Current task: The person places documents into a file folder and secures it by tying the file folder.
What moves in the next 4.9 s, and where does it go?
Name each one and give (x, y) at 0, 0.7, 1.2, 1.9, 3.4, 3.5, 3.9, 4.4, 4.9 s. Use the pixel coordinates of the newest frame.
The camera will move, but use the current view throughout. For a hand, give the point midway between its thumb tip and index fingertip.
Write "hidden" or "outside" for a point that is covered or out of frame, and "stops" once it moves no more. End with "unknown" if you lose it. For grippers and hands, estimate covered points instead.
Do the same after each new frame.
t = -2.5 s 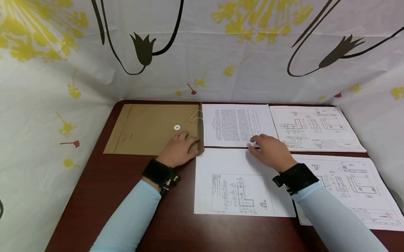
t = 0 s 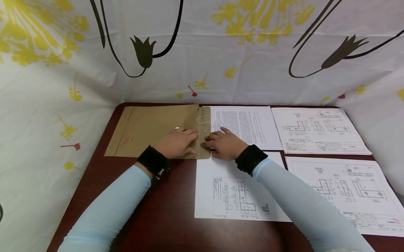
left hand: (196, 148) (190, 143) (191, 141) (192, 143) (200, 153) (200, 152) (198, 153) (198, 150) (198, 143)
right hand: (209, 148) (209, 148) (208, 149) (209, 148) (221, 148) (226, 151) (241, 159) (245, 161) (245, 164)

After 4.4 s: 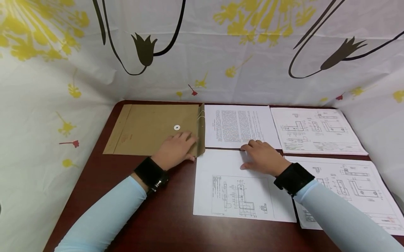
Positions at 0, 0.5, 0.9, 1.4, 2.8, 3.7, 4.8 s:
white sheets with small technical drawing: (242, 183) (241, 183) (242, 184) (243, 186) (237, 136) (231, 133) (240, 131)
left hand: (198, 149) (198, 142) (199, 142) (197, 142) (215, 156) (202, 141) (199, 146)
right hand: (244, 160) (244, 163) (243, 161) (251, 160) (260, 133) (262, 135) (273, 128)

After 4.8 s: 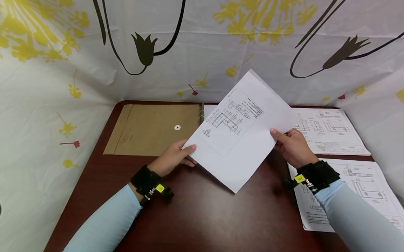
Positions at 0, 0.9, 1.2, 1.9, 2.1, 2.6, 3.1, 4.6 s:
white sheets with small technical drawing: (241, 131) (234, 127) (230, 127) (227, 140) (227, 140) (229, 134) (235, 130) (237, 124)
left hand: (199, 146) (201, 142) (195, 139) (190, 135) (190, 135) (187, 131) (193, 140) (198, 154)
right hand: (274, 128) (268, 134) (271, 135) (264, 138) (263, 140) (264, 137) (269, 136) (270, 127)

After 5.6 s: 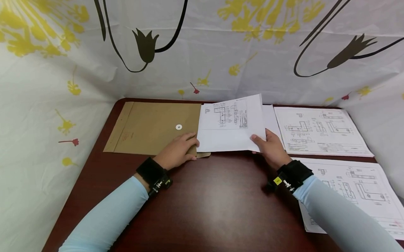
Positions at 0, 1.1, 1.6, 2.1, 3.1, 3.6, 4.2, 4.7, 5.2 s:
white sheets with small technical drawing: (227, 127) (218, 129) (212, 129) (211, 129) (208, 129) (205, 129) (201, 129) hidden hidden
right hand: (255, 132) (253, 139) (238, 139) (232, 140) (220, 141) (212, 141) (203, 143) (202, 145) (206, 144)

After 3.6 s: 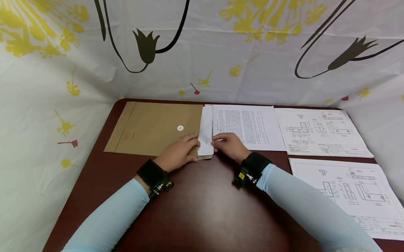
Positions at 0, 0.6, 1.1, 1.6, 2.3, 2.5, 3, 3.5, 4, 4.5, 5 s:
white sheets with full-page technical drawings: (349, 196) (349, 196) (349, 196) (349, 196) (349, 196) (349, 196) (349, 196) (349, 201) (345, 199) (321, 193) (300, 183)
right hand: (213, 142) (204, 145) (203, 147) (208, 146) (274, 156) (298, 160) (328, 171) (329, 172) (325, 165) (315, 162) (300, 152)

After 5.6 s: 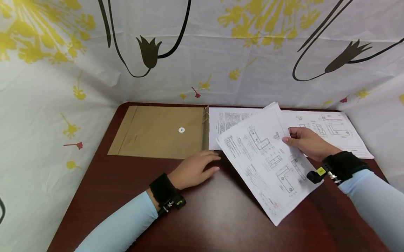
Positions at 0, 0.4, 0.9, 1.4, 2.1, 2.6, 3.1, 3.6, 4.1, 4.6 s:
white sheets with full-page technical drawings: (272, 160) (260, 149) (255, 139) (250, 135) (246, 151) (246, 160) (249, 146) (249, 132) stops
left hand: (222, 165) (228, 164) (232, 160) (216, 144) (212, 144) (214, 148) (201, 136) (210, 146) (202, 139) (205, 149)
right hand: (284, 139) (280, 131) (277, 127) (273, 135) (290, 126) (280, 144) (287, 136) (287, 134) (282, 139) (281, 140)

